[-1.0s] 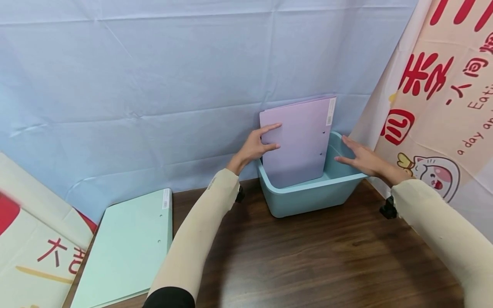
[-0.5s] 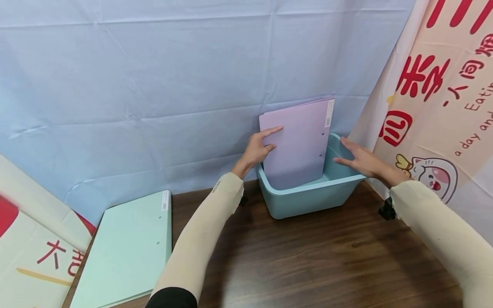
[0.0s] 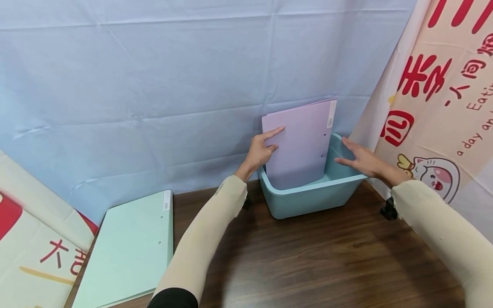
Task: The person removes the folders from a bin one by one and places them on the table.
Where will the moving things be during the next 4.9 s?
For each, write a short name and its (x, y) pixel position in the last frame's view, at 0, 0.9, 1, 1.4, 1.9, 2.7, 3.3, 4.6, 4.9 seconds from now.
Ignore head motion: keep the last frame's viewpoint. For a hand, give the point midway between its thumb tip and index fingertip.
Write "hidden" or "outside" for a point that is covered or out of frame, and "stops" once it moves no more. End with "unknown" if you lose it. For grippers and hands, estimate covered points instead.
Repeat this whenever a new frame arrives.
purple folder: (298, 144) (298, 135) (296, 132) (292, 123) (289, 109) (268, 92) (262, 89) (215, 100) (198, 106)
left hand: (287, 138) (281, 131) (278, 129) (272, 123) (265, 115) (239, 108) (228, 105) (182, 115) (166, 119)

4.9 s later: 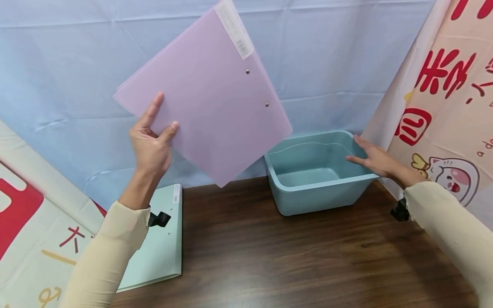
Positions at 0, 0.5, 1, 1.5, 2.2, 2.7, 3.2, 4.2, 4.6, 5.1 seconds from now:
purple folder: (209, 98) (186, 112) (179, 133) (190, 154) (205, 177) (213, 190) (222, 205) (231, 219) (232, 222) (233, 224)
left hand: (177, 111) (159, 120) (154, 134) (167, 147) (184, 162) (192, 169) (201, 177) (212, 189) (213, 193) (213, 196)

